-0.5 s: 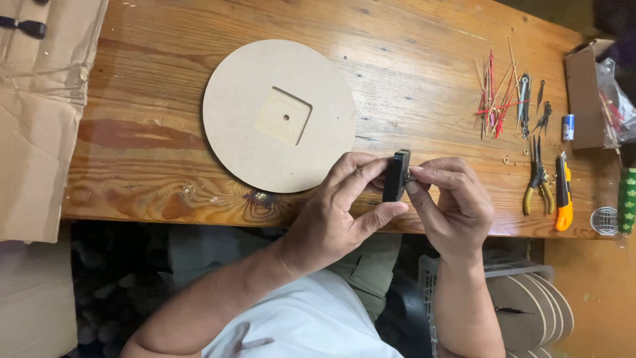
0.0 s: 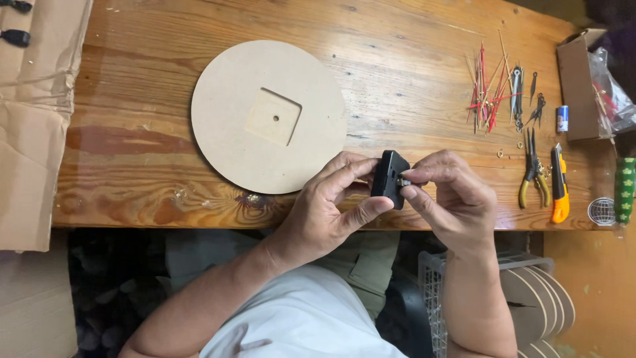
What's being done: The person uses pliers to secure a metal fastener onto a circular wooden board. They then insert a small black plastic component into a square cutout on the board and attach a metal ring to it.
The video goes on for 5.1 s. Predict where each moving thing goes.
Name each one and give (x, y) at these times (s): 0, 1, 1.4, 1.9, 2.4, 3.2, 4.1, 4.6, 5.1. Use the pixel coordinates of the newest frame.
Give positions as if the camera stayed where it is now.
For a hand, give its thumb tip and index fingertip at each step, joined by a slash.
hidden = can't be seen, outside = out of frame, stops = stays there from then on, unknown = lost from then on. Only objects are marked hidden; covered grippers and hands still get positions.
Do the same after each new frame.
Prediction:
black clock movement: (391, 179) (389, 184) (393, 192) (393, 193) (393, 191) (390, 190) (377, 172) (374, 168) (365, 164)
small brass hex nut: hidden (401, 186) (403, 189) (406, 192) (405, 191) (404, 190) hidden hidden (453, 157)
left hand: (390, 202)/(392, 159) (392, 218)/(389, 165) (400, 231)/(390, 176) (399, 230)/(390, 175) (398, 228)/(390, 174) (395, 228)/(386, 174) (371, 196)/(371, 161) (361, 179)/(371, 155) (345, 173)/(345, 136)
right hand: (403, 187)/(411, 170) (402, 185)/(408, 184) (403, 194)/(415, 193) (407, 201)/(422, 185) (405, 202)/(418, 184) (408, 201)/(421, 175) (442, 161)/(445, 158) (445, 163)/(455, 144) (368, 192)/(385, 145)

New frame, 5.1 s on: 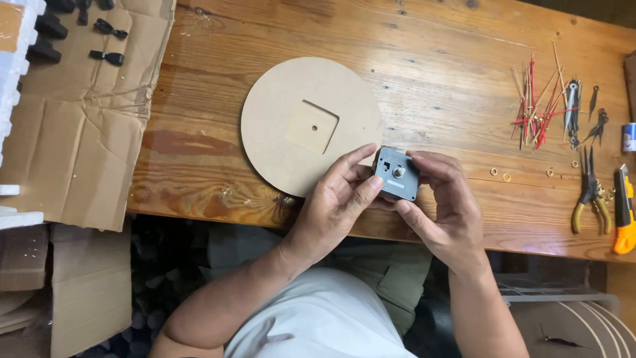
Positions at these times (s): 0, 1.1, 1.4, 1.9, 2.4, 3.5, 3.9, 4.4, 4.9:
black clock movement: (396, 174) (397, 154) (396, 151) (408, 158) (448, 146) (420, 167) (384, 147) (344, 136) (340, 130)
round wooden board with square recess: (312, 126) (310, 126) (313, 122) (325, 117) (337, 113) (319, 112) (330, 114) (327, 116) (326, 120)
left hand: (376, 182)/(378, 147) (277, 121)/(242, 111) (272, 121)/(250, 90) (273, 135)/(270, 104) (278, 148)/(278, 115) (270, 156)/(255, 131) (291, 157)/(279, 136) (289, 153)/(279, 131) (288, 153)/(280, 127)
right hand: (398, 201)/(417, 157) (417, 169)/(413, 155) (415, 164)/(412, 151) (419, 177)/(429, 157) (446, 170)/(476, 143) (472, 159)/(427, 168) (426, 137)/(400, 147) (371, 130)/(360, 107) (361, 130)/(361, 106)

